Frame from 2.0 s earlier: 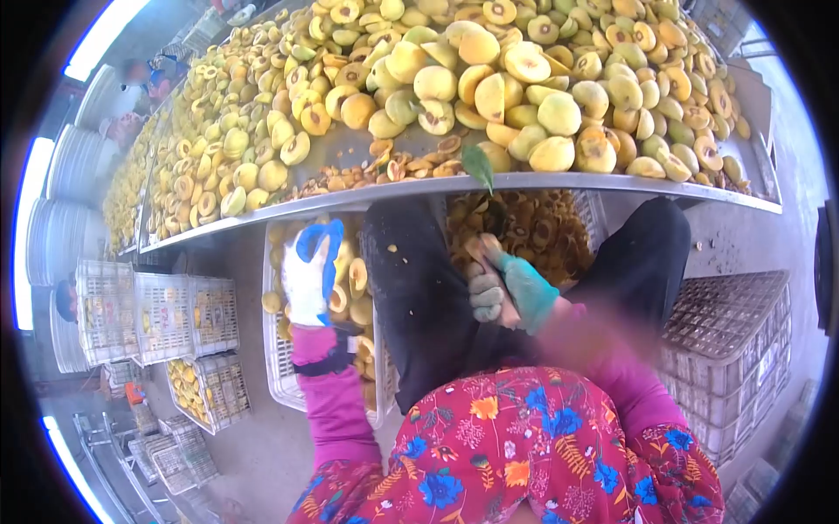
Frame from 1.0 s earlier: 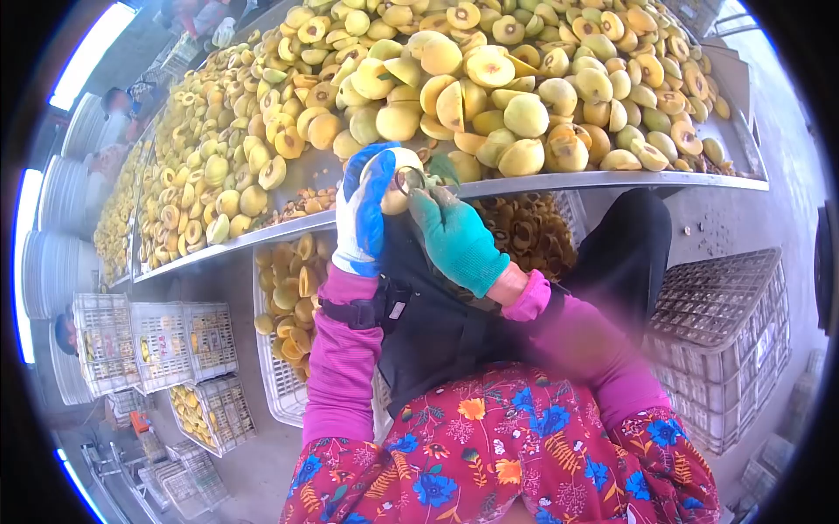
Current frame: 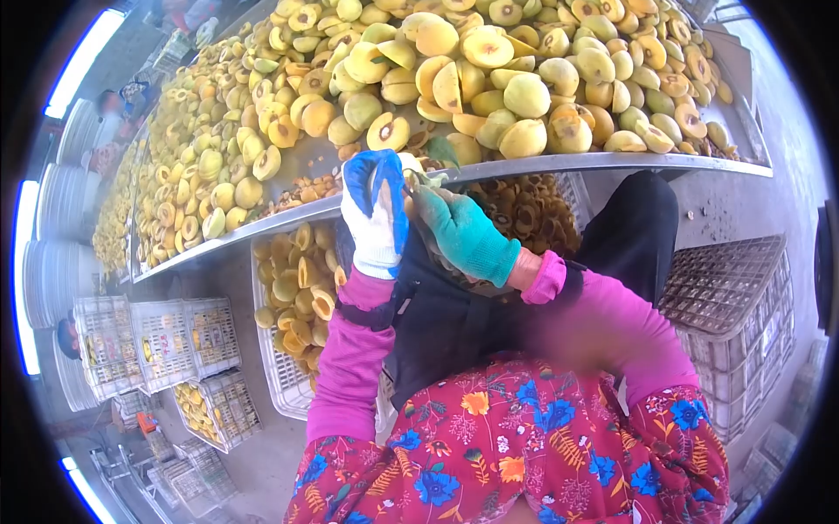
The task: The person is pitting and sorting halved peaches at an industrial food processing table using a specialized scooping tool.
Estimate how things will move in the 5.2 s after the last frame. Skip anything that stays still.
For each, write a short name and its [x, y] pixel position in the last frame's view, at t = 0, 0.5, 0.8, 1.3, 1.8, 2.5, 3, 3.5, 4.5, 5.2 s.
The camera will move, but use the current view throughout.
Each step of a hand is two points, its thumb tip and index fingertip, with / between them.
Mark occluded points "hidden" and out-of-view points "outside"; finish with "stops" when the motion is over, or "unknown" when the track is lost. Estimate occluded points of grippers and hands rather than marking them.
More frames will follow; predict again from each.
wooden-handled pitting tool: [419, 191] [444, 256] [486, 261] [495, 270] [509, 277] [435, 168] [426, 191] [441, 227] [461, 234] [402, 180]
yellow peach half: [404, 176] [440, 195] [474, 195] [484, 228] hidden hidden hidden hidden hidden hidden
yellow peach half: [388, 132] [388, 132] [388, 132] [388, 132] [388, 132] [414, 160] [422, 174] [434, 169] hidden hidden
yellow peach half: [343, 130] [343, 130] [343, 130] [343, 130] [343, 130] [343, 130] [343, 130] [343, 130] [350, 137] [393, 165]
left hand: [386, 166]/[384, 156] [427, 182]/[426, 166] [470, 173]/[476, 173] [501, 207]/[499, 211] [327, 240]/[309, 239] [415, 145]/[419, 135] [411, 167]/[405, 141] [421, 143]/[422, 141] [354, 151]/[339, 120] [363, 144]/[382, 142]
right hand: [417, 190]/[400, 201] [438, 209]/[420, 250] [475, 194]/[470, 243] [488, 209]/[480, 256] [502, 225]/[496, 247] [433, 172]/[448, 179] [422, 198]/[417, 212] [435, 188]/[422, 218] [449, 182]/[441, 221] [397, 189]/[415, 197]

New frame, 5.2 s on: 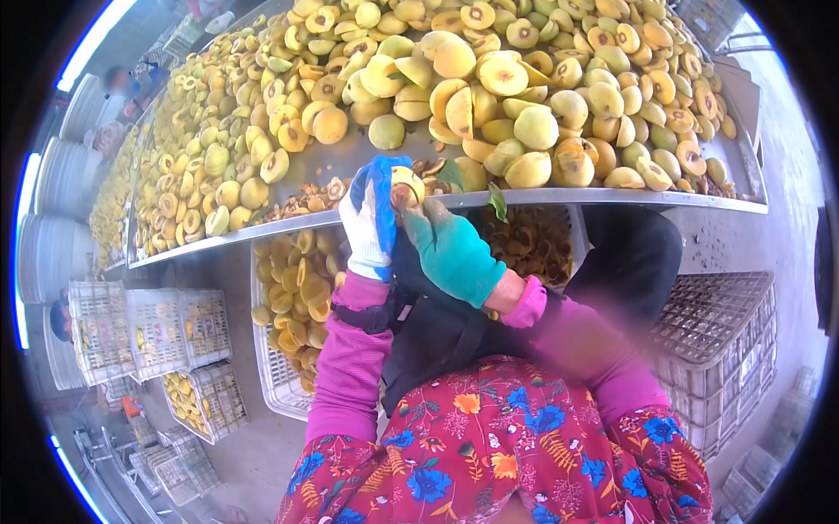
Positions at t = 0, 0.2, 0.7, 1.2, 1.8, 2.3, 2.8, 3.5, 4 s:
wooden-handled pitting tool: [413, 204] [418, 212] [429, 272] [466, 285] [427, 188] [427, 222] [434, 262] [395, 297] [444, 278]
yellow peach half: [405, 189] [413, 193] [420, 212] hidden hidden hidden hidden hidden hidden
greenish-yellow peach half: [387, 131] [387, 131] [387, 131] [387, 131] [401, 178] [422, 194] [429, 200] [384, 252] hidden
left hand: [379, 168]/[395, 165] [394, 169]/[404, 168] [404, 187]/[417, 185] [351, 188]/[336, 170] [395, 160]/[411, 150] [405, 168]/[418, 168] [423, 182]/[435, 184] [355, 232]/[393, 225] [345, 256]/[337, 239]
right hand: [408, 214]/[423, 221] [412, 220]/[416, 228] [422, 227]/[409, 260] [458, 249]/[455, 279] [426, 193]/[434, 203] [419, 215]/[415, 243] [431, 214]/[421, 257] [402, 273]/[405, 315] [442, 251]/[439, 282]

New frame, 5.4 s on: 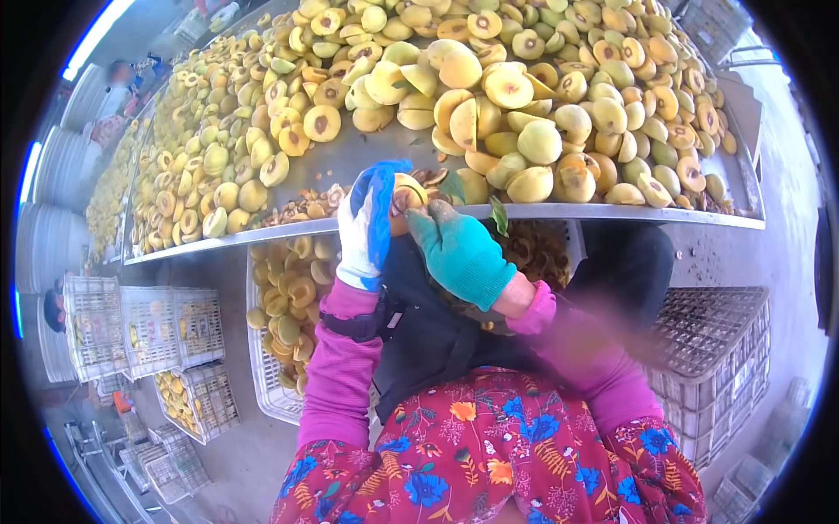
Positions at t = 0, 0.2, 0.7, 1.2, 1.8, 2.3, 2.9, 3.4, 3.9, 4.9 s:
wooden-handled pitting tool: [417, 207] [416, 220] [417, 279] [414, 294] [413, 197] [404, 207] [409, 243] [419, 274] [579, 196] [559, 30]
orange-yellow peach half: [406, 196] [415, 203] [412, 220] [328, 270] hidden hidden hidden hidden hidden hidden
yellow peach half: [323, 124] [323, 124] [323, 124] [323, 124] [333, 145] [395, 189] [402, 200] [412, 220] hidden hidden
left hand: [393, 181]/[399, 171] [398, 183]/[408, 181] [392, 200]/[403, 194] [328, 268]/[320, 254] [338, 143]/[323, 121] [376, 169]/[374, 169] [392, 183]/[397, 182] [394, 200]/[410, 190] [276, 221]/[266, 219] [335, 141]/[321, 123]
right hand: [413, 218]/[429, 226] [414, 228]/[420, 236] [412, 238]/[407, 274] [412, 253]/[416, 303] [403, 185]/[408, 208] [405, 217]/[410, 229] [416, 220]/[399, 255] [412, 238]/[410, 282] [554, 171]/[549, 183] [549, 42]/[557, 41]

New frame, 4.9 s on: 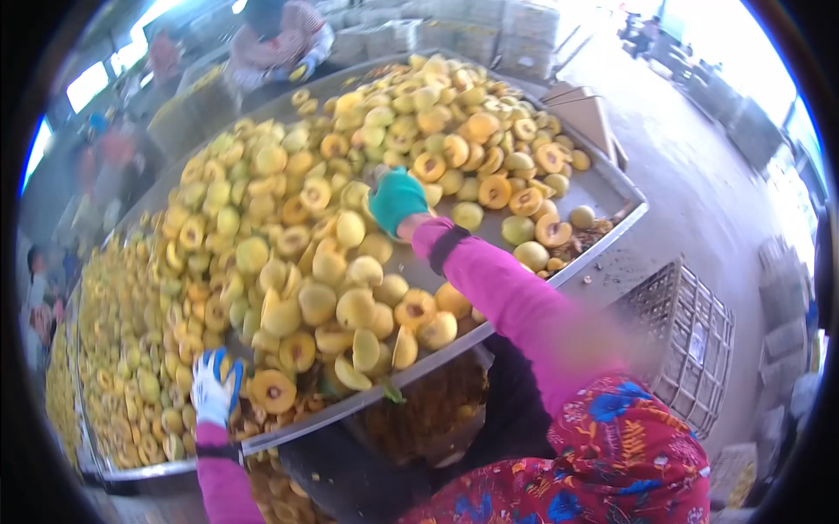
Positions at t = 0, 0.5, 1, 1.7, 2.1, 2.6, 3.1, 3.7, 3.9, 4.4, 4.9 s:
wooden-handled pitting tool: [376, 181] [365, 229] [424, 418] [360, 434] [374, 422] [366, 434] [367, 442] [386, 473] [386, 477] [400, 456] [327, 429]
yellow peach half: [271, 390] [271, 390] [330, 476] [340, 491] [329, 469] [348, 469] [348, 462] [361, 467] [352, 474] hidden hidden
large yellow peach half: hidden hidden [273, 399] [273, 399] [273, 399] [273, 399] [273, 399] [273, 399] [273, 399] [273, 399] [308, 429]
left hand: [238, 368]/[221, 352] [248, 366]/[267, 349] [330, 430]/[320, 405] [329, 438]/[321, 419] [330, 431]/[315, 408] [332, 423]/[323, 412] [339, 417]/[331, 405] [353, 421]/[347, 404] [337, 428]/[345, 409] [259, 449]/[237, 444] [301, 417]/[289, 402]
right hand: [371, 199]/[379, 192] [369, 260]/[369, 235] [398, 398]/[394, 392] [368, 447]/[379, 432] [375, 433]/[379, 428] [366, 446]/[377, 440] [362, 445]/[370, 452] [370, 447]/[371, 475] [369, 452]/[372, 481] [387, 438]/[391, 454] [331, 438]/[341, 431]

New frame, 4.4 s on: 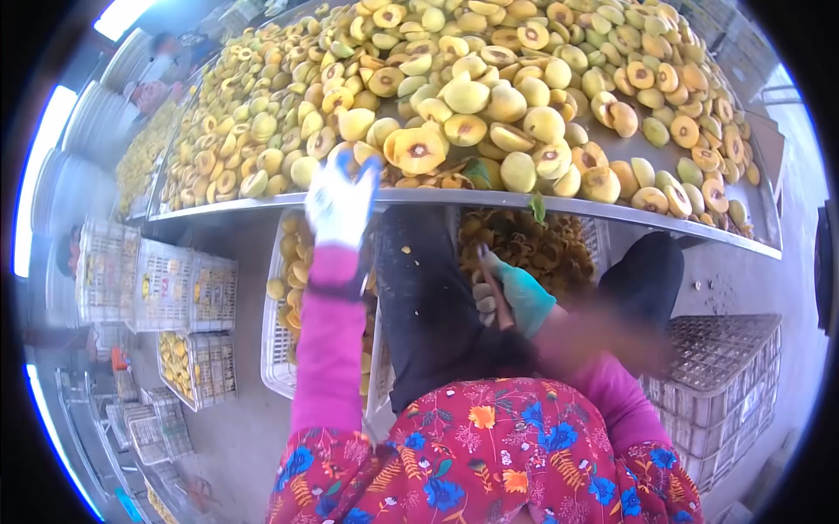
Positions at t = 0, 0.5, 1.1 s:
wooden-handled pitting tool: [494, 286] [468, 194] [468, 223]
large yellow peach half: [418, 149] [451, 182] [472, 205]
left hand: [368, 193]/[344, 181] [450, 170]/[445, 153] [456, 181]/[455, 177]
right hand: [495, 260]/[488, 278] [469, 204]/[478, 208] [467, 233]/[467, 241]

